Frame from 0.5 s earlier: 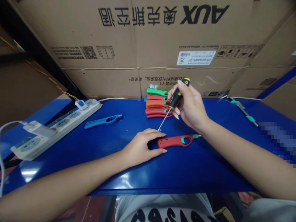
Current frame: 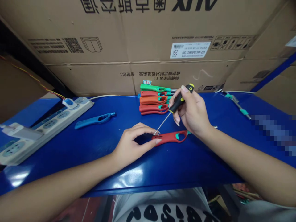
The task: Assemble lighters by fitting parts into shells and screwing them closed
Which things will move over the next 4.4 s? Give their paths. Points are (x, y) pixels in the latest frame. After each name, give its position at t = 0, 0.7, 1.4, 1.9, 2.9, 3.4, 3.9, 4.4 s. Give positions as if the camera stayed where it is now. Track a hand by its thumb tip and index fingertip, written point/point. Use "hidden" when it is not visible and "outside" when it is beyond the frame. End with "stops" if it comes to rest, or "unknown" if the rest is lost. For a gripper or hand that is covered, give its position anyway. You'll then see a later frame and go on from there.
black and yellow screwdriver: (175, 106) (175, 107) (175, 106) (174, 106) (174, 106) (174, 108) (165, 116) (166, 115)
tiny screw: (154, 134) (156, 134) (152, 129) (151, 128) (153, 130) (153, 131) (159, 145) (160, 146)
left hand: (160, 141)/(160, 135) (157, 137)/(157, 135) (152, 124)/(154, 126) (152, 124)/(154, 126) (156, 134)/(155, 131) (156, 134)/(156, 134) (162, 146)/(162, 148) (164, 148)/(164, 150)
right hand: (182, 85)/(177, 97) (181, 85)/(175, 98) (183, 87)/(178, 98) (182, 87)/(177, 98) (182, 88)/(178, 98) (180, 89)/(176, 99) (161, 124)/(154, 94) (163, 123)/(163, 90)

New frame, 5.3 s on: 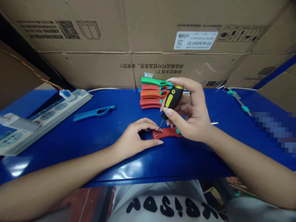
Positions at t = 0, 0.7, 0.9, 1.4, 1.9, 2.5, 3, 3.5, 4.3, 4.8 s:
black and yellow screwdriver: (169, 108) (164, 111) (163, 111) (161, 113) (162, 112) (168, 116) (162, 112) (162, 112) (168, 114) (161, 114)
red long-nozzle lighter: (173, 133) (170, 133) (169, 133) (165, 135) (173, 133) stops
right hand: (162, 115)/(169, 83) (160, 121)/(160, 91) (160, 121)/(157, 90) (154, 124)/(154, 95) (168, 107)/(152, 90) (161, 112)/(157, 98) (168, 104)/(150, 93) (159, 114)/(152, 96) (155, 121)/(154, 104) (166, 111)/(148, 98)

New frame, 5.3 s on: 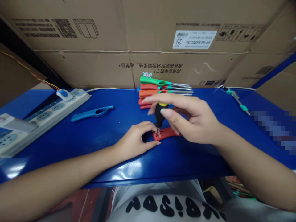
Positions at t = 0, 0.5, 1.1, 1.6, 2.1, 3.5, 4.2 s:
black and yellow screwdriver: (160, 115) (168, 117) (160, 113) (163, 113) (162, 115) (233, 74) (238, 102)
red long-nozzle lighter: (172, 133) (172, 134) (173, 132) (174, 131) (174, 131) (172, 132) (168, 118)
left hand: (160, 142)/(160, 136) (160, 142)/(160, 135) (160, 142)/(160, 137) (160, 142)/(160, 137) (160, 142)/(159, 133) (151, 137)/(157, 128) (146, 120)/(152, 114)
right hand: (164, 112)/(147, 102) (155, 123)/(154, 108) (166, 110)/(146, 101) (166, 108)/(150, 96) (161, 113)/(149, 111) (213, 80)/(213, 79) (196, 123)/(192, 118)

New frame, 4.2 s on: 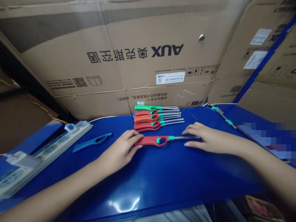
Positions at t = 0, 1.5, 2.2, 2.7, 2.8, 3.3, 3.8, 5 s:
red long-nozzle lighter: (156, 141) (151, 111) (150, 114) stops
blue lighter shell half: (92, 141) (92, 141) (92, 143) (134, 148) (149, 150) (154, 146) (154, 143) (153, 144)
blue lighter shell half: (92, 143) hidden (92, 145) (134, 149) (150, 151) (155, 148) (155, 148) (164, 156)
left hand: (140, 144)/(146, 138) (139, 114)/(139, 110) (85, 149)/(95, 141) (129, 154)/(135, 148) (145, 155)/(152, 148) (148, 153)/(151, 142) (149, 152)/(150, 141) (155, 165)/(156, 156)
right hand: (187, 142)/(183, 137) (175, 110)/(172, 109) (169, 129)/(165, 127) (159, 156)/(154, 140) (162, 153)/(160, 149) (169, 149)/(169, 146) (168, 142)/(170, 141) (220, 117)/(225, 116)

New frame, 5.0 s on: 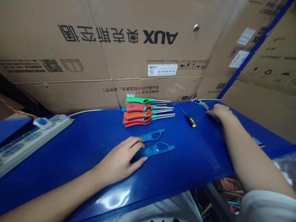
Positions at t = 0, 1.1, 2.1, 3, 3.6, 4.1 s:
blue lighter shell half: (154, 150) (143, 151) stops
metal lighter nozzle with wires: (209, 111) (156, 134) (155, 142) (157, 148) (156, 149) (152, 148)
left hand: (145, 159)/(146, 151) (138, 146)/(138, 128) (137, 144)/(140, 139) (136, 150)/(142, 148) (135, 150)/(140, 149) (136, 149)/(138, 150)
right hand: (205, 111)/(210, 110) (161, 138)/(165, 134) (163, 141)/(162, 144) (165, 151)/(167, 150) (164, 151)/(167, 149) (153, 154)/(152, 150)

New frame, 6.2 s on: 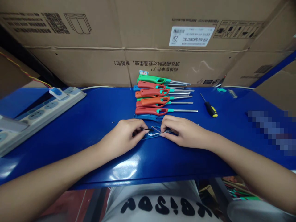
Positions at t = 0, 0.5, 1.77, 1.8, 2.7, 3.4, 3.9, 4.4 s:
left hand: (147, 132)/(148, 134) (148, 131)/(148, 133) (148, 140)/(153, 129) (148, 140)/(154, 130) (148, 140)/(159, 136) (144, 141)/(158, 139) stops
right hand: (163, 135)/(163, 135) (166, 137)/(164, 137) (164, 132)/(163, 133) (164, 132)/(163, 132) (170, 140)/(168, 138) (169, 138)/(168, 137) stops

